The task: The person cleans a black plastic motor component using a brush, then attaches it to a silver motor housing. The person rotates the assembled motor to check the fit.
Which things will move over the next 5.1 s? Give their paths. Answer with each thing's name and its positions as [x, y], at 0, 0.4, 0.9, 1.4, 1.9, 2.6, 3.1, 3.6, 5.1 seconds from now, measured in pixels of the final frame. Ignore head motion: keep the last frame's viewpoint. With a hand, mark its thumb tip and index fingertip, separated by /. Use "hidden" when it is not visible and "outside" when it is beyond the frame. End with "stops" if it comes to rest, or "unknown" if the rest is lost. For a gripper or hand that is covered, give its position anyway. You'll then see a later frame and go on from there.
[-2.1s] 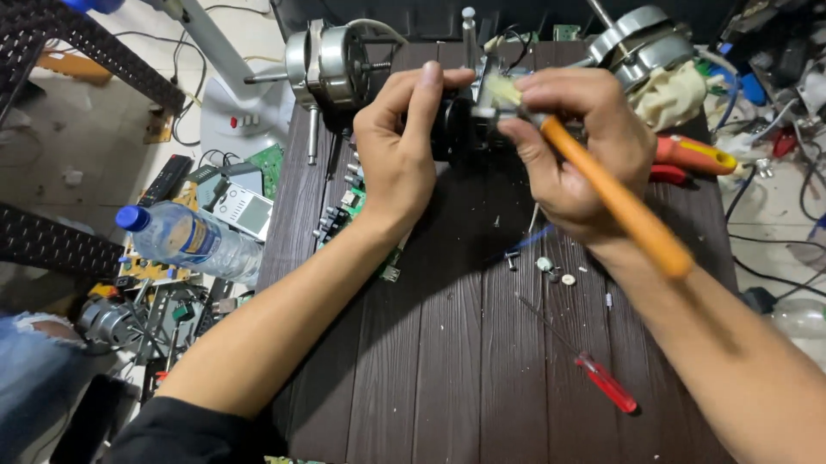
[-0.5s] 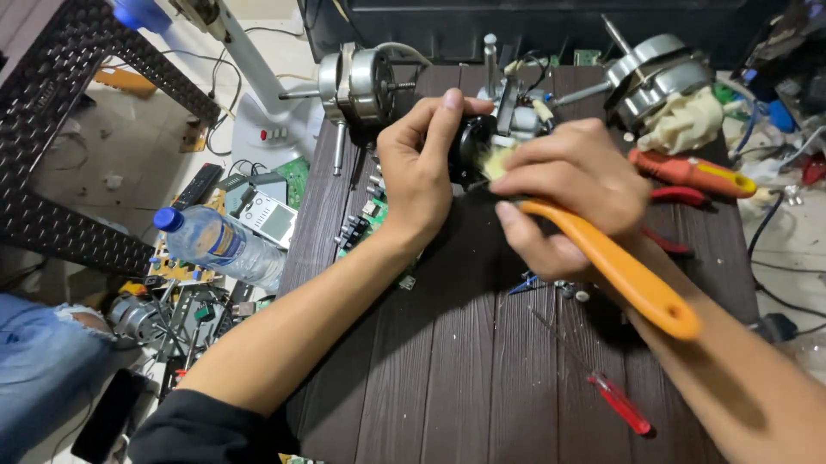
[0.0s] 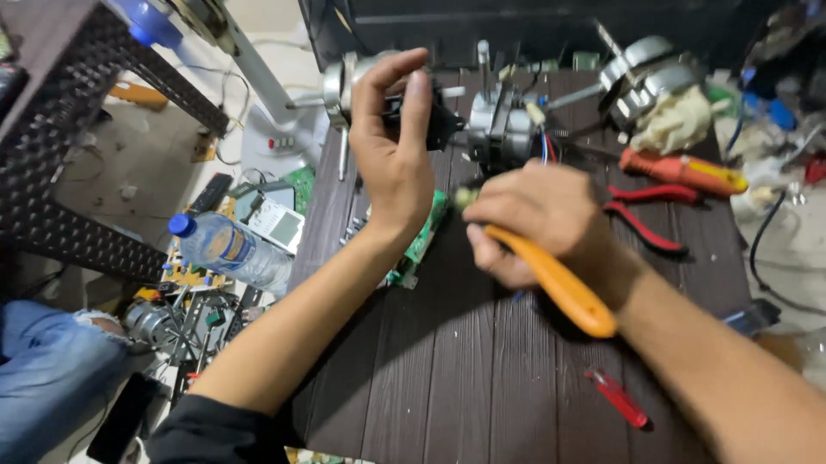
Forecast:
orange-handled paintbrush: [523, 251] [495, 276] [469, 308] [440, 323] stops
black plastic motor gearbox: [426, 119] [405, 80] [416, 75] [484, 100] [492, 143] [676, 107] [598, 150] [583, 157] [561, 141]
left hand: [414, 80]/[420, 58] [431, 93]/[430, 47] [423, 70]/[417, 20] [458, 91]/[470, 55] [446, 135]/[483, 96] [489, 129]/[471, 108] [535, 157]/[462, 72] [527, 149]/[463, 86] [511, 132]/[479, 101]
right hand: [470, 223]/[469, 213] [468, 244]/[467, 252] [457, 258]/[449, 264] [428, 348]/[466, 286] [558, 129]/[543, 109] [620, 111]/[684, 88] [579, 162]/[597, 125] [563, 164]/[583, 130] [552, 165]/[578, 110]

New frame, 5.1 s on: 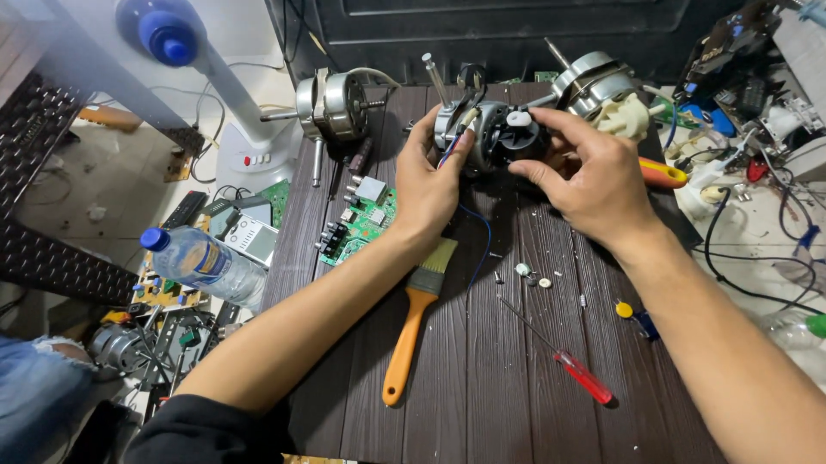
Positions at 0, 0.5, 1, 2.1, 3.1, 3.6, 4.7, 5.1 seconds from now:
black plastic motor gearbox: [519, 139] [517, 141] [521, 138] [519, 138] [525, 134] [531, 140] [514, 158] [521, 151]
right hand: [512, 162]/[532, 110] [508, 164]/[535, 117] [508, 159]/[534, 108] [504, 159]/[535, 101] [507, 154]/[536, 112] [506, 148]/[534, 148] [527, 141]/[514, 126] [539, 131]/[522, 122]

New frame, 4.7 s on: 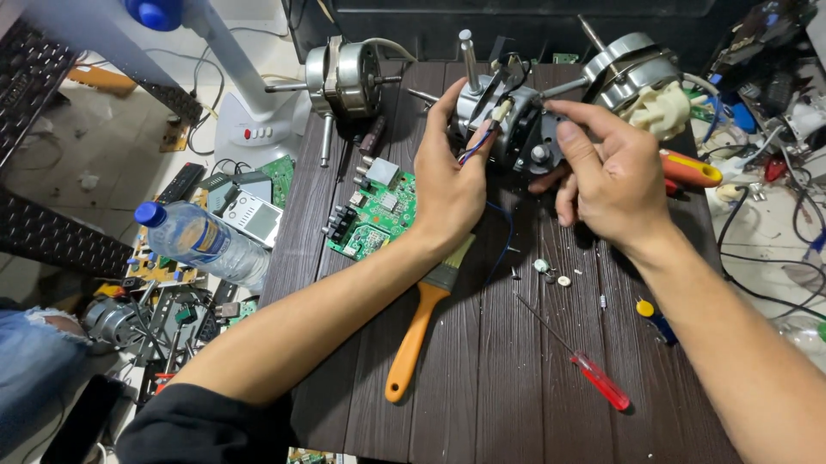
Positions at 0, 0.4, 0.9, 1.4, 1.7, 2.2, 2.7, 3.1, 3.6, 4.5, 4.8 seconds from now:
black plastic motor gearbox: [542, 144] [550, 137] [545, 134] [538, 151] [547, 149] [573, 171] [623, 150] [560, 156] [575, 142] [558, 141] [571, 139]
silver fan motor with wires: [497, 119] [499, 105] [499, 96] [495, 113] [499, 122] [530, 109] [590, 79] [520, 109] [523, 101] [501, 107] [485, 100]
left hand: [488, 128]/[465, 83] [496, 133]/[472, 72] [496, 111]/[463, 63] [479, 107]/[465, 73] [490, 109]/[471, 77] [545, 157]/[518, 74] [460, 89]/[473, 39] [533, 92]/[532, 111] [509, 101]/[517, 103] [481, 95]/[493, 109] [455, 88]/[463, 108]
right hand: [559, 127]/[544, 110] [573, 116]/[554, 106] [559, 138]/[559, 98] [516, 178]/[550, 117] [519, 171]/[563, 96] [519, 188]/[557, 105] [552, 158]/[659, 71] [547, 147]/[534, 120] [551, 138]/[528, 109] [576, 145]/[551, 117] [536, 168]/[589, 85]

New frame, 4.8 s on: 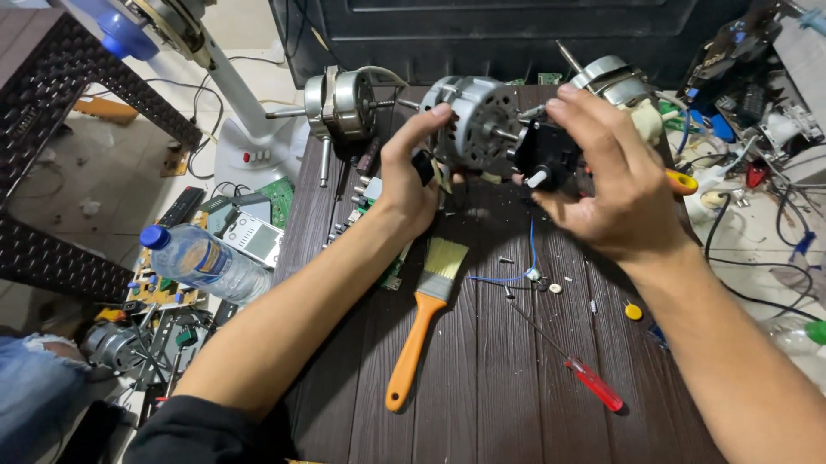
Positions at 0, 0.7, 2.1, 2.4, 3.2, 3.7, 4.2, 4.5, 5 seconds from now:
black plastic motor gearbox: [547, 155] [527, 152] [525, 153] [526, 154] [523, 153] [519, 155] [520, 154] [518, 159] [541, 138]
silver fan motor with wires: [469, 121] [480, 123] [480, 117] [478, 115] [473, 116] [474, 121] [476, 121] [479, 125] [501, 118]
left hand: [441, 111]/[449, 129] [468, 123]/[461, 130] [464, 124]/[463, 114] [460, 121]/[465, 114] [456, 119]/[459, 116] [459, 117]/[457, 128] [458, 118]/[459, 126] [439, 103]/[480, 123] [466, 116]/[499, 130]
right hand: [517, 182]/[560, 107] [519, 186]/[553, 98] [512, 194]/[544, 118] [510, 193]/[545, 120] [505, 196]/[540, 113] [502, 193]/[545, 123] [503, 194]/[538, 113] [502, 202]/[540, 116] [532, 161]/[573, 120]

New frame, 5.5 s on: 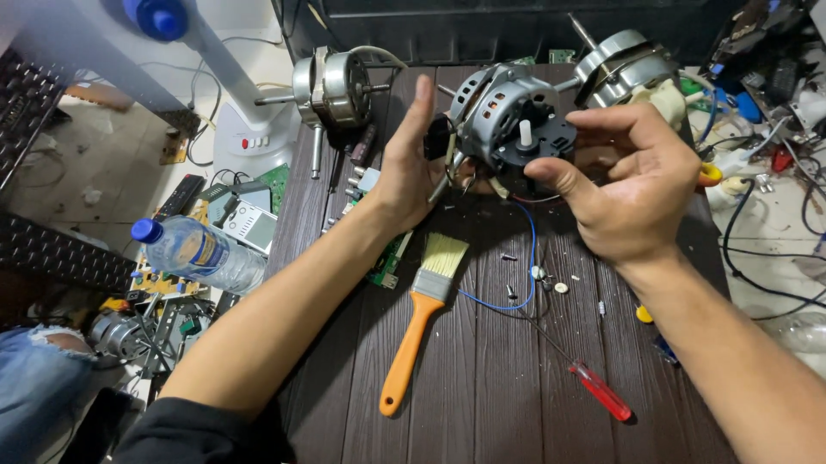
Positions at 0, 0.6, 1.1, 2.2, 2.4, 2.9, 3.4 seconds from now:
black plastic motor gearbox: [536, 144] [538, 137] [537, 166] [546, 131] [544, 129] [526, 128] [505, 128]
silver fan motor with wires: [498, 113] [491, 109] [490, 113] [495, 100] [500, 99] [486, 103] [473, 101]
left hand: [429, 87]/[475, 100] [466, 112]/[463, 139] [467, 115]/[462, 141] [472, 116]/[482, 132] [478, 115]/[490, 119] [495, 139]/[463, 145] [474, 112]/[437, 149]
right hand: [531, 167]/[574, 118] [519, 178]/[572, 108] [562, 165]/[512, 126] [550, 145]/[552, 130] [550, 150]/[583, 125] [537, 150]/[548, 144] [529, 158]/[529, 145]

